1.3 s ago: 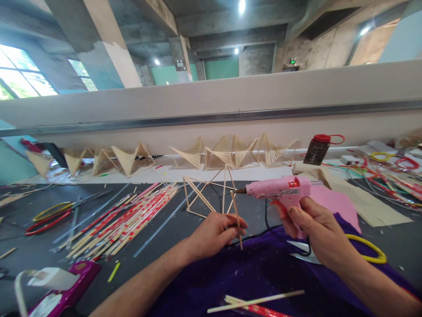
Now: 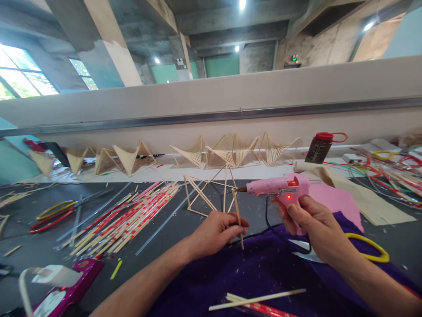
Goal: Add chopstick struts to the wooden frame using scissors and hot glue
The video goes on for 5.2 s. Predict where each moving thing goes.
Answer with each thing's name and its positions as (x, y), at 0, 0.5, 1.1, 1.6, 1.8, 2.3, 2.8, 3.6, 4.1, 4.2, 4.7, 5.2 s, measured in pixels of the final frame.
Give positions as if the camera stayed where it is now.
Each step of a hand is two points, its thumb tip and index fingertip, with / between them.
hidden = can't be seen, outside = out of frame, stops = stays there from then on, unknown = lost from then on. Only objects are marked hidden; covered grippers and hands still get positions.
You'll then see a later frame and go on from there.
pink hot glue gun: (282, 188) (286, 178) (283, 173) (293, 183) (297, 186) (306, 195) stops
wooden chopstick strut: (239, 219) (222, 198) (223, 198) (218, 194) (224, 199) (219, 184) (204, 178) (203, 181) (202, 180) (203, 180) (202, 180) (200, 182)
left hand: (244, 230)/(250, 231) (234, 208)/(239, 206) (235, 208)/(239, 206) (226, 199)/(230, 197) (232, 206)/(235, 204) (219, 198)/(222, 199) (188, 183)/(184, 170) (190, 181)/(190, 172) stops
right hand: (289, 206)/(290, 220) (301, 184)/(284, 192) (297, 204)/(285, 186) unknown

